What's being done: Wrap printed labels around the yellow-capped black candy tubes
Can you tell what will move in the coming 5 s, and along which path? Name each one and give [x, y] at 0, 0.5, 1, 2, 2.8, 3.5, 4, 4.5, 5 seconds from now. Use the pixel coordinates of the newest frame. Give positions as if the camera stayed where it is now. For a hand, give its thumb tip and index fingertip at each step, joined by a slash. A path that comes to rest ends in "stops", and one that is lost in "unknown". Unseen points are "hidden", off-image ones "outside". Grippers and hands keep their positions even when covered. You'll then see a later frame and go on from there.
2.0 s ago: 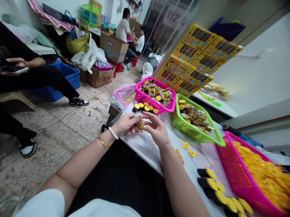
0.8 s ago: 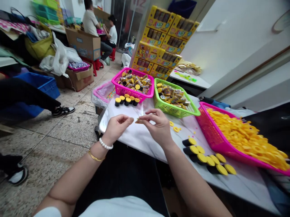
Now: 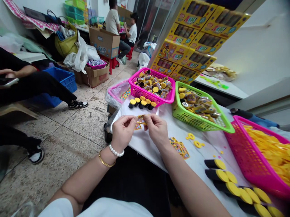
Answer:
yellow-capped black tube: [143, 104] [143, 104] [143, 104] [142, 105] [144, 108] [145, 110] [138, 113] [135, 114] [136, 113]
printed yellow label sleeve: [141, 119] [138, 119] [136, 120] [131, 112] [135, 108] [137, 109] [136, 113] [134, 114] [134, 114]
left hand: [137, 117]/[137, 120] [132, 120]/[132, 122] [135, 119]/[132, 121] [127, 112]/[128, 111] [131, 108]/[132, 107] [133, 106]/[131, 107] [140, 110]/[139, 110] [138, 111]/[136, 112] [136, 106]/[133, 110]
right hand: [144, 114]/[144, 122] [143, 115]/[144, 127] [137, 121]/[139, 129] [142, 108]/[142, 104] [143, 108]/[148, 106] [140, 114]/[147, 108] [141, 116]/[140, 109] [137, 117]/[138, 111] [138, 115]/[136, 111]

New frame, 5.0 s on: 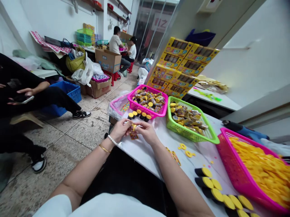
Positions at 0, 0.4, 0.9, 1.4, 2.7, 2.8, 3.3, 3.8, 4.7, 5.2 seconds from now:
yellow-capped black tube: [148, 118] [148, 118] [148, 118] [148, 118] [148, 118] [148, 118] [149, 118] [148, 122] [142, 127] [139, 129]
printed yellow label sleeve: [134, 135] [134, 135] [134, 135] [136, 131] [134, 129] [135, 130] [132, 131] [133, 126] [138, 124] [137, 128]
left hand: [134, 121]/[132, 124] [133, 121]/[131, 129] [132, 121]/[130, 125] [133, 127]/[130, 129] [134, 131]/[133, 131] [134, 132]/[133, 131] [133, 133]/[132, 129] [132, 127]/[130, 128] [134, 123]/[133, 124] [140, 128]/[138, 127]
right hand: [135, 128]/[134, 125] [133, 129]/[133, 126] [155, 124]/[155, 120] [139, 131]/[137, 131] [137, 135]/[134, 134] [136, 135]/[134, 135] [145, 120]/[148, 118] [147, 122]/[148, 119] [141, 130]/[145, 126] [140, 133]/[140, 124]

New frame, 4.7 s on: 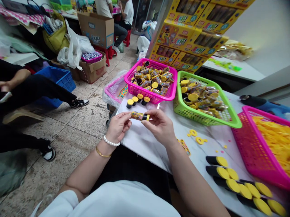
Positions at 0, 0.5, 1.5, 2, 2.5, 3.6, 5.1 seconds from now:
yellow-capped black tube: [144, 117] [140, 120] [136, 122] [135, 121] [136, 121] [134, 119] [135, 125]
printed yellow label sleeve: [137, 116] [137, 120] [134, 122] [133, 121] [134, 120] [131, 119] [134, 125]
left hand: [133, 113]/[132, 114] [140, 120]/[138, 117] [138, 116]/[137, 119] [138, 124]/[136, 117] [139, 122]/[137, 118] [139, 121]/[137, 120] [139, 115]/[136, 124]
right hand: [142, 122]/[147, 115] [141, 125]/[141, 114] [137, 125]/[138, 118] [141, 125]/[140, 119] [138, 127]/[138, 118] [135, 124]/[136, 120] [138, 128]/[139, 124]

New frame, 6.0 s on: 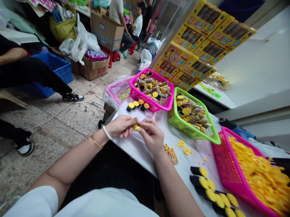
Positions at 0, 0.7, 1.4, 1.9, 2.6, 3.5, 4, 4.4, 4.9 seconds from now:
yellow-capped black tube: [136, 127] [135, 122] [135, 124] [137, 125] [136, 121] [140, 125] [144, 128] stops
printed yellow label sleeve: [135, 126] [133, 121] [134, 123] [137, 124] [139, 119] hidden hidden hidden hidden
printed yellow label sleeve: hidden hidden hidden hidden hidden [165, 148] [156, 142] [144, 141] [141, 141]
left hand: [141, 117]/[135, 126] [140, 121]/[138, 119] [140, 122]/[138, 121] [140, 118]/[134, 123] [140, 118]/[135, 124] [140, 130]/[141, 126] [151, 142]/[147, 141] [139, 136]/[137, 141] [136, 140]/[138, 139]
right hand: [138, 128]/[138, 125] [136, 128]/[139, 120] [136, 128]/[139, 124] [139, 128]/[139, 123] [142, 124]/[142, 119] [168, 150]/[167, 150] [163, 146]/[160, 146] [146, 137]/[143, 147] [146, 138]/[141, 150]

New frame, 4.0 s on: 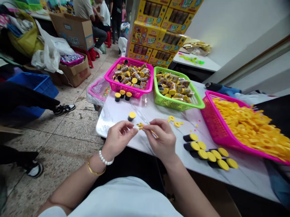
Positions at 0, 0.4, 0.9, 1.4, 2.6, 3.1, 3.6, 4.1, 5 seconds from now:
yellow-capped black tube: [131, 116] [131, 116] [131, 116] [131, 116] [131, 116] [131, 116] [131, 116] [132, 114] [129, 123]
printed yellow label sleeve: [140, 126] [130, 129] [126, 130] [124, 132] [121, 137] [121, 137] [117, 132] [121, 117] [125, 124]
left hand: [135, 128]/[133, 128] [123, 125]/[123, 131] [121, 130]/[123, 129] [118, 133]/[121, 132] [113, 141]/[110, 138] [116, 141]/[116, 141] [116, 131]/[116, 129] [120, 117]/[120, 116] [130, 126]/[129, 120]
right hand: [147, 128]/[145, 129] [129, 125]/[131, 135] [129, 126]/[130, 137] [127, 128]/[129, 140] [122, 138]/[123, 143] [122, 139]/[125, 149] [127, 119]/[127, 112] [131, 115]/[131, 111] [131, 128]/[129, 122]

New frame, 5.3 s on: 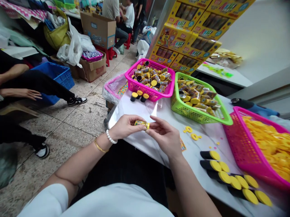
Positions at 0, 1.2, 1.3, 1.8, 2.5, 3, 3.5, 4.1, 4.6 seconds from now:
printed yellow label sleeve: [141, 124] [146, 127] [142, 129] [141, 126] [145, 129] [142, 129] hidden hidden hidden
printed yellow label sleeve: hidden hidden hidden hidden hidden hidden hidden [166, 129] [146, 120]
left hand: [148, 128]/[147, 125] [147, 122]/[144, 128] [147, 122]/[145, 127] [147, 128]/[145, 124] [147, 124]/[145, 127] [148, 120]/[142, 128] [148, 123]/[145, 122] [155, 128]/[150, 128] [139, 118]/[138, 122]
right hand: [145, 130]/[149, 116] [149, 134]/[151, 127] [148, 133]/[150, 122] [147, 133]/[149, 126] [148, 134]/[151, 129] [144, 134]/[143, 129] [191, 108]/[191, 104] [169, 130]/[167, 129] [147, 118]/[148, 126]

